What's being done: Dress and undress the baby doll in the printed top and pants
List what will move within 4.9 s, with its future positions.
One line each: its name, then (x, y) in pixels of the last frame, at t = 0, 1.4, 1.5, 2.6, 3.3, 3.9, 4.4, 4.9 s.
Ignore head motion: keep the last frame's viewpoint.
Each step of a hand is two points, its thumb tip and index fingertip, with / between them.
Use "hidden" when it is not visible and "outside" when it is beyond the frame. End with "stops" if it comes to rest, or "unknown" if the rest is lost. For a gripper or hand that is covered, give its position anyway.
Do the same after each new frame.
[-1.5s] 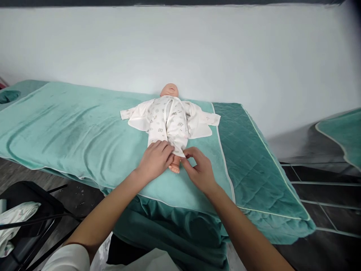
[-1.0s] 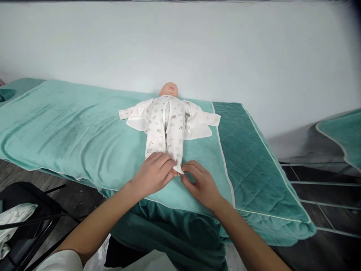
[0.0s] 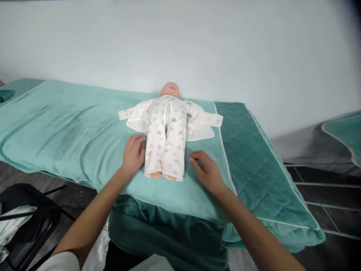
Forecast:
white printed baby top: (193, 120) (194, 119) (195, 119) (193, 121) (181, 110) (166, 110) (169, 121) (168, 121)
left hand: (143, 146)/(148, 139) (158, 134)/(160, 127) (158, 136)/(160, 129) (132, 124)/(132, 120) (133, 122)/(131, 126) (172, 118)/(168, 126) (167, 98)/(167, 98) (166, 99)/(166, 100)
right hand: (191, 159)/(188, 160) (177, 142)/(176, 140) (179, 141)/(177, 140) (206, 129)/(209, 127) (176, 123)/(175, 123) (169, 97)/(175, 100) (175, 96)/(176, 100) (173, 94)/(172, 98)

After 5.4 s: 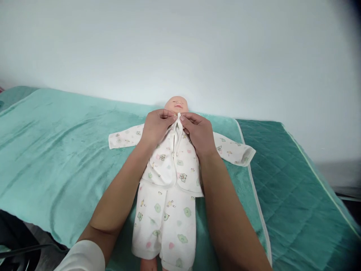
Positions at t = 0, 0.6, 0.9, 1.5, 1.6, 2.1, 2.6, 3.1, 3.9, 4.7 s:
white printed baby top: (175, 155) (174, 157) (173, 156) (173, 161) (172, 164) (173, 162) (175, 163) (173, 161) (172, 152) (175, 153)
left hand: (177, 118)/(176, 119) (178, 119)/(176, 118) (173, 123)/(175, 118) (168, 128)/(174, 124) (167, 130)/(173, 129) (173, 139)/(171, 142) (174, 139)/(174, 143) (174, 139)/(175, 146) (170, 145)/(171, 146) (177, 160)/(171, 162)
right hand: (180, 117)/(177, 119) (174, 124)/(175, 122) (173, 126)/(177, 121) (181, 133)/(178, 128) (182, 137)/(180, 131) (179, 143)/(180, 143) (180, 142)/(180, 138) (174, 146)/(177, 141) (175, 162)/(183, 165) (179, 154)/(181, 165)

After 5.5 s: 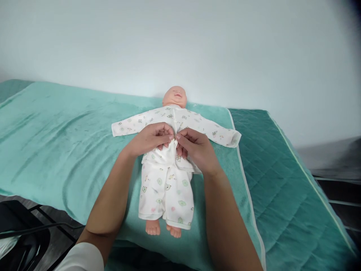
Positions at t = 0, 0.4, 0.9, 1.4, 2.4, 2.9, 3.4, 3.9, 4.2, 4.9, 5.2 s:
white printed baby top: (175, 129) (176, 129) (176, 129) (176, 130) (172, 134) (172, 133) (172, 138) (169, 142) (169, 144) stops
left hand: (175, 138)/(172, 140) (176, 135)/(171, 138) (176, 141)/(172, 141) (169, 143)/(172, 134) (130, 133)/(134, 119) (114, 129)/(115, 121) (132, 149)/(133, 142) (138, 167)/(141, 167) (139, 175)/(140, 175) (140, 227)/(143, 229) (138, 224)/(140, 226)
right hand: (174, 133)/(176, 143) (174, 134)/(176, 145) (177, 129)/(178, 140) (175, 131)/(178, 140) (202, 131)/(205, 121) (215, 141)/(220, 130) (180, 175)/(177, 163) (163, 168)/(157, 168) (169, 197)/(163, 187) (188, 237)/(185, 242) (189, 236)/(186, 238)

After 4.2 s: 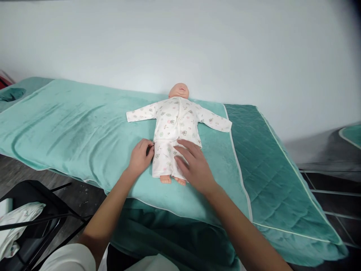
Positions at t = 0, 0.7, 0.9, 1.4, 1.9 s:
white printed baby pants: (168, 160) (175, 158) stops
left hand: (152, 148)/(153, 148) (157, 177)/(159, 177) (153, 179)/(155, 179) (152, 144)/(153, 140) (154, 141)/(155, 143)
right hand: (178, 157)/(174, 150) (192, 183)/(190, 183) (192, 185)/(190, 184) (196, 152)/(196, 144) (195, 145)/(193, 143)

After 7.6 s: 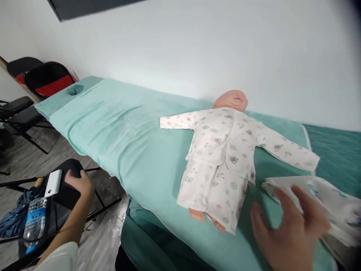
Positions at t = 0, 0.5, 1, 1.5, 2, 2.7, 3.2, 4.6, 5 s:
white printed baby top: (226, 141) (219, 143) (219, 145) (219, 144) (215, 145) (224, 145) (222, 139) (230, 125) (228, 122)
left hand: (83, 170)/(70, 167) (218, 112)/(225, 109) (225, 111)/(236, 110) (231, 122)/(236, 122) (223, 119)/(234, 121) (234, 131)/(235, 134) (234, 140)/(228, 140) (226, 119)/(211, 127) (221, 120)/(211, 124)
right hand: (250, 203)/(284, 187) (227, 114)/(238, 116) (237, 111)/(239, 117) (236, 126)/(240, 125) (229, 125)/(232, 129) (252, 121)/(251, 127) (230, 137)/(237, 143) (257, 130)/(257, 134) (253, 132)/(256, 126)

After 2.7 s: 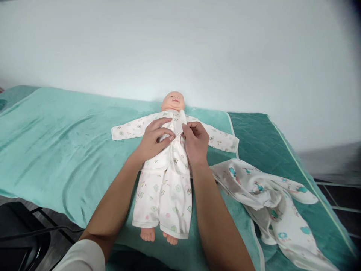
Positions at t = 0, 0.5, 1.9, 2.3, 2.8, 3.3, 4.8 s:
white printed baby top: (174, 147) (171, 142) (174, 128) (172, 125) (202, 141) (201, 147) (145, 146)
baby doll: (171, 134) (171, 134) (171, 134) (171, 134) (171, 134) (171, 134) (179, 137)
left hand: (172, 136)/(175, 138) (173, 145)/(170, 146) (162, 127)/(153, 136) (161, 128)/(154, 133) (121, 127)/(125, 122) (148, 127)/(154, 117) (128, 126)/(134, 121)
right hand: (183, 125)/(185, 130) (168, 144)/(175, 148) (188, 133)/(191, 135) (187, 134)/(189, 127) (214, 138)/(217, 136) (196, 128)/(190, 121) (156, 120)/(156, 117)

